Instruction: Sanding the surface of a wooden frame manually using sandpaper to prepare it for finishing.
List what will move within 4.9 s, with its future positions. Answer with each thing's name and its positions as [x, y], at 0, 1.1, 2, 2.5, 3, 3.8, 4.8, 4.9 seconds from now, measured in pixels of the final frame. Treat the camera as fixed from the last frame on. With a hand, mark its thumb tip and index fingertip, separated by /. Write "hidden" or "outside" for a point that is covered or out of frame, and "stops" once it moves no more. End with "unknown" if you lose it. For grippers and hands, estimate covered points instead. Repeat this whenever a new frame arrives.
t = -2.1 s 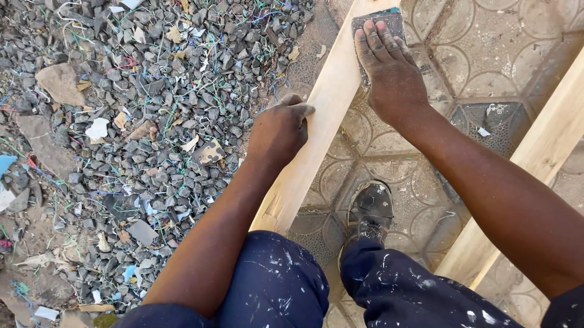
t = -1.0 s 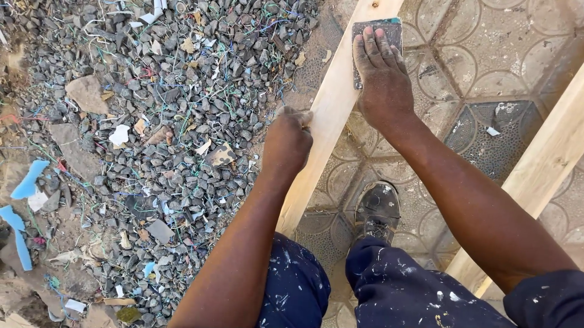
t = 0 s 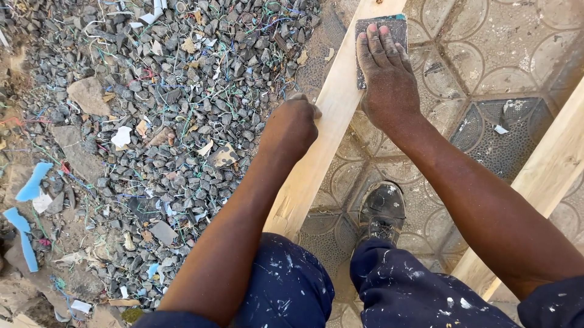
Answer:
left hand: [309, 119]/[314, 122] [313, 122]/[314, 119] [314, 126]/[314, 128] [301, 124]/[293, 127] [312, 136]/[310, 138] [310, 123]/[295, 135] [273, 142]/[264, 156] [247, 141]/[253, 161]
right hand: [366, 88]/[363, 36] [363, 89]/[363, 35] [372, 84]/[363, 36] [374, 89]/[362, 36] [376, 85]/[364, 36] [375, 90]/[365, 36] [382, 88]/[364, 37] [383, 87]/[365, 37]

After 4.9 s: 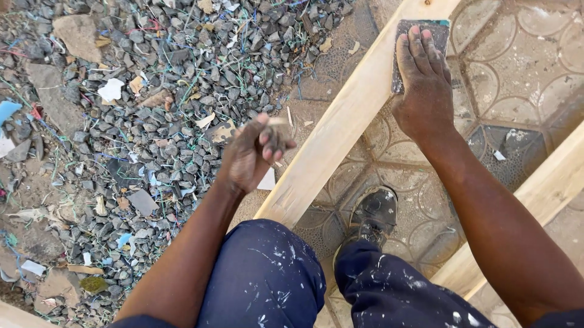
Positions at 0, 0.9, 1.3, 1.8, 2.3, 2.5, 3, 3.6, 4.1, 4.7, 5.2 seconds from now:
dark grey sandpaper pad: [420, 56] [387, 116] [375, 140] [339, 155] [324, 173] [320, 181] [328, 164] [319, 178] [325, 161] [325, 164] [334, 156]
left hand: [267, 122]/[268, 145] [361, 102]/[368, 99] [311, 95]/[319, 102] [316, 100]/[317, 112] [319, 115]/[317, 111] [321, 110]/[318, 108] [319, 95]/[316, 105] [321, 94]/[314, 105] [322, 100]/[312, 111] [321, 103]/[315, 119] [320, 106]/[316, 114]
right hand: [410, 94]/[406, 38] [344, 147]/[350, 121] [357, 119]/[381, 92] [317, 133]/[333, 128] [317, 143]/[331, 138] [317, 142]/[330, 139] [323, 130]/[336, 129] [305, 143]/[318, 141] [316, 129]/[325, 130] [320, 123]/[330, 121] [322, 130]/[331, 131]

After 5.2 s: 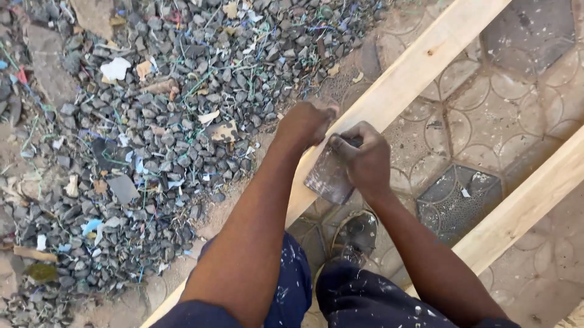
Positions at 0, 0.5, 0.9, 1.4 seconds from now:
left hand: [325, 123]/[319, 129] [328, 114]/[319, 124] [329, 111]/[318, 120] [332, 111]/[317, 120]

